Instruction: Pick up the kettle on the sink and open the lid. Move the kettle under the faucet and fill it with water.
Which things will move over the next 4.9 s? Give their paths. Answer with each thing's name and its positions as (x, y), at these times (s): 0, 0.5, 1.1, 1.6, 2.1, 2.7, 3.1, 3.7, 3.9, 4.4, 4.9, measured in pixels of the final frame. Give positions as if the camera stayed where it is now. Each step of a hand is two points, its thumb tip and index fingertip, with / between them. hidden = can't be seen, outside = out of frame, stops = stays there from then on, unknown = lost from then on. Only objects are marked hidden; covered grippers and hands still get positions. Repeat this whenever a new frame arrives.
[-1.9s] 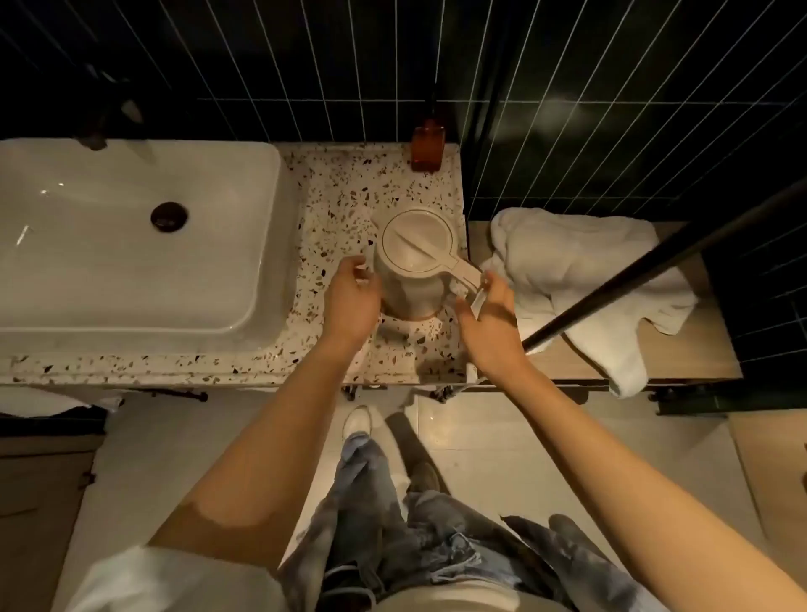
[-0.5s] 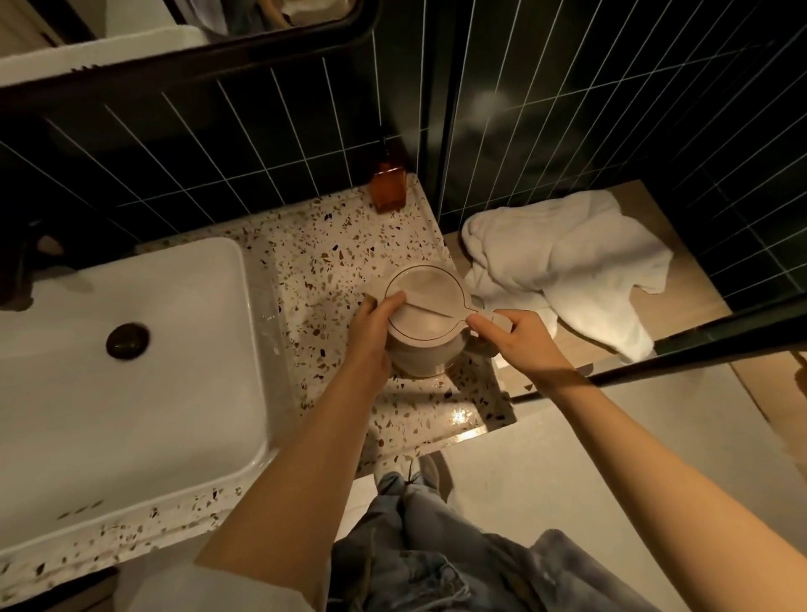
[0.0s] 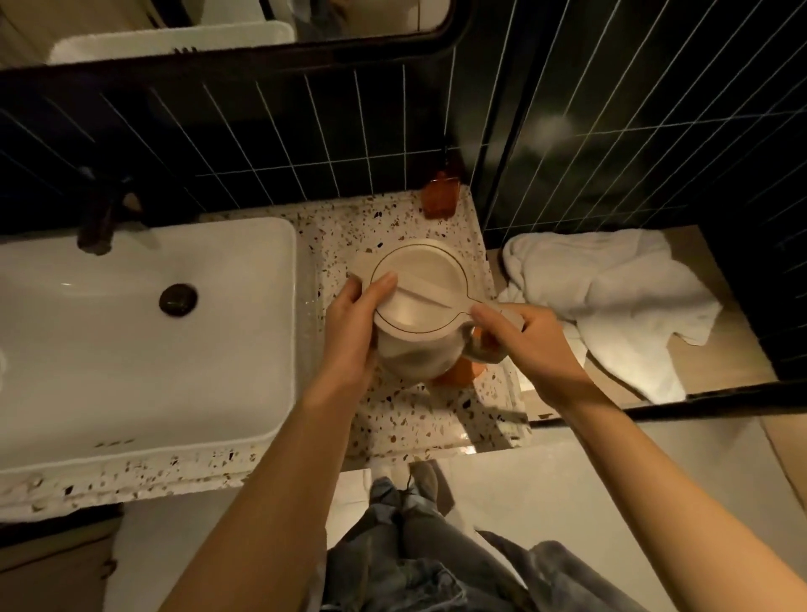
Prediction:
beige electric kettle with hinged lid: (421, 309) (296, 331) (205, 382) (204, 383) (207, 390) (203, 395) (191, 391) (215, 386) (231, 389) (214, 379) (115, 327)
left hand: (395, 277)/(390, 268) (257, 307)/(260, 287) (176, 350)/(179, 332) (178, 353)/(184, 330) (146, 355)/(156, 313) (176, 366)/(170, 326) (173, 376)/(158, 331) (155, 369)/(153, 323) (170, 348)/(162, 305) (154, 341)/(180, 324) (56, 301)/(82, 286)
right hand: (475, 310)/(494, 347) (357, 313)/(383, 365) (274, 395)/(256, 432) (269, 413)/(265, 446) (276, 420)/(301, 448) (281, 413)/(267, 449) (260, 418)/(279, 436) (266, 415)/(259, 443) (276, 415)/(301, 439) (265, 382)/(290, 419) (161, 300)/(182, 342)

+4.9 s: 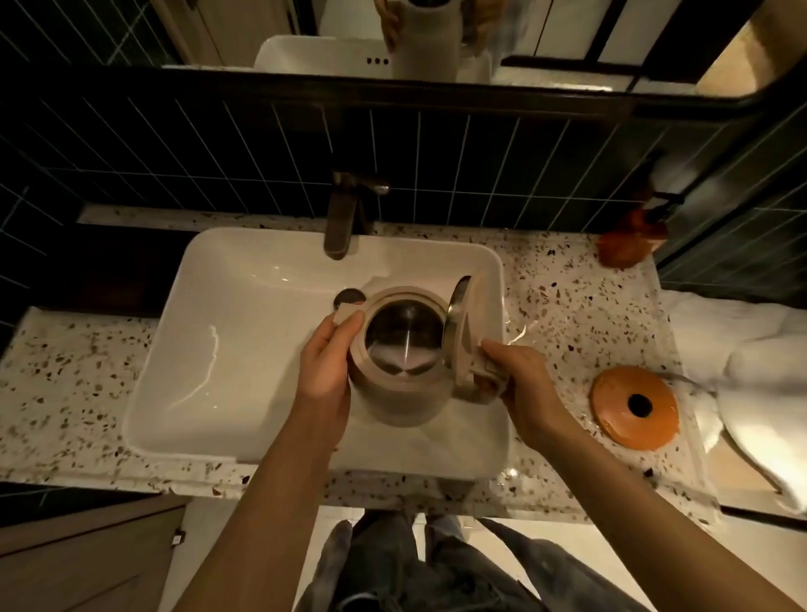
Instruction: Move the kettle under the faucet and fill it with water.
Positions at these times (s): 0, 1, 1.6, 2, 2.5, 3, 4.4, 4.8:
beige electric kettle with hinged lid: (406, 353) (341, 287) (343, 286) (347, 289) (353, 291) (351, 290) (346, 285) (344, 285)
left hand: (360, 319)/(369, 304) (318, 252)/(312, 260) (317, 268)/(316, 261) (323, 205)/(323, 189) (384, 204)/(387, 180) (381, 188)/(383, 164) (313, 247)/(320, 264) (314, 250)/(318, 267)
right hand: (484, 341)/(474, 381) (395, 265)/(388, 283) (395, 273)/(385, 290) (398, 274)/(395, 287) (408, 275)/(406, 285) (408, 273)/(403, 283) stops

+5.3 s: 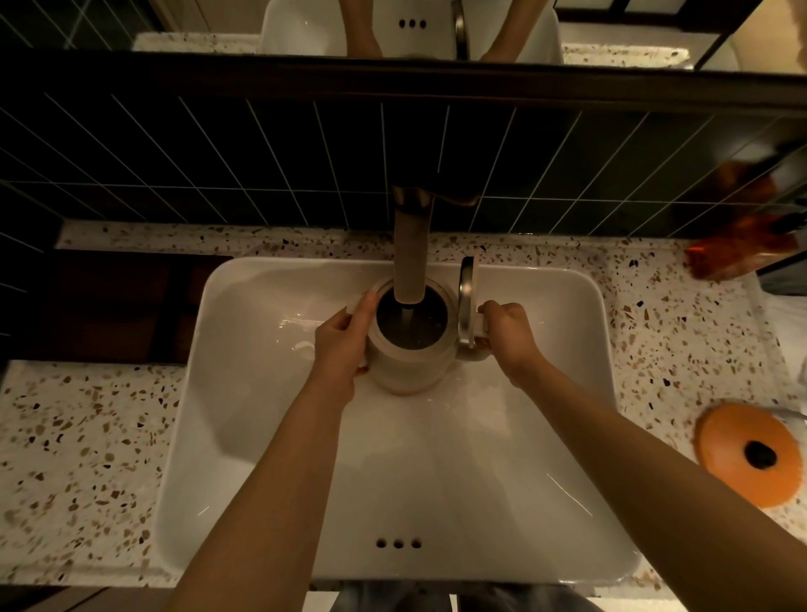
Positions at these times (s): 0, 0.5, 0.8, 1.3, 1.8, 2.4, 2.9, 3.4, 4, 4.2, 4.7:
left hand: (373, 290)/(379, 309) (373, 290)/(378, 308) (372, 290)/(378, 311) (371, 291)/(377, 308) (373, 289)/(378, 307) (374, 289)/(378, 307) (374, 289)/(379, 306) (373, 289)/(379, 304) (374, 290)/(379, 307) (376, 289)/(381, 299) (372, 207)/(382, 194)

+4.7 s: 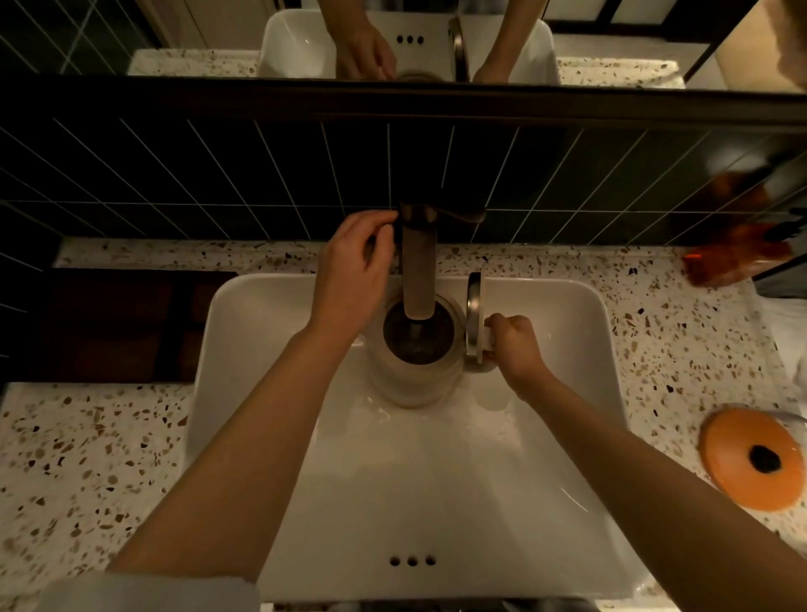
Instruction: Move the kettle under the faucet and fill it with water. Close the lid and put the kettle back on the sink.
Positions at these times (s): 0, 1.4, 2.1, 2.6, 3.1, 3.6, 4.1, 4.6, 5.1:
beige electric kettle with hinged lid: (419, 350) (424, 352) (426, 358) (475, 423) (687, 571) outside outside (721, 598) outside
left hand: (384, 226)/(393, 212) (422, 243)/(433, 225) (385, 329)/(386, 322) (424, 398)/(428, 385) (649, 552)/(616, 495) outside/(714, 578) (746, 594)/(666, 501) outside outside
right hand: (493, 322)/(488, 337) (496, 322)/(501, 340) (498, 343)/(481, 359) (547, 407)/(532, 443) outside/(761, 606) outside outside outside outside

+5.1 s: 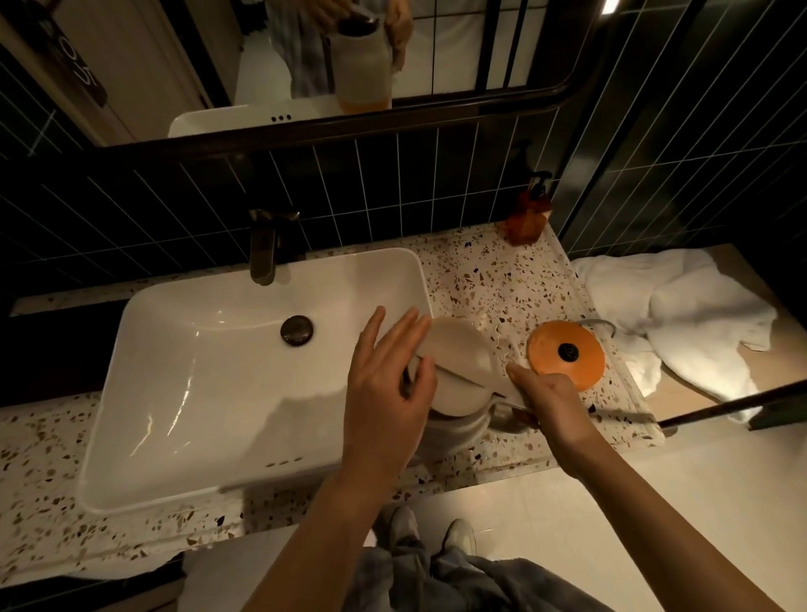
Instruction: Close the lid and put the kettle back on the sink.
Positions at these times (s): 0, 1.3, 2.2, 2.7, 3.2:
beige electric kettle with hinged lid: (448, 385) (474, 380) (615, 330) stops
left hand: (426, 355)/(422, 314) (455, 372)/(442, 342) (595, 337)/(567, 318) (595, 331)/(566, 311) (590, 336)/(565, 317)
right hand: (508, 364)/(509, 405) (536, 358)/(529, 396) (661, 306)/(693, 330) (657, 317)/(690, 328) (666, 321)/(689, 329)

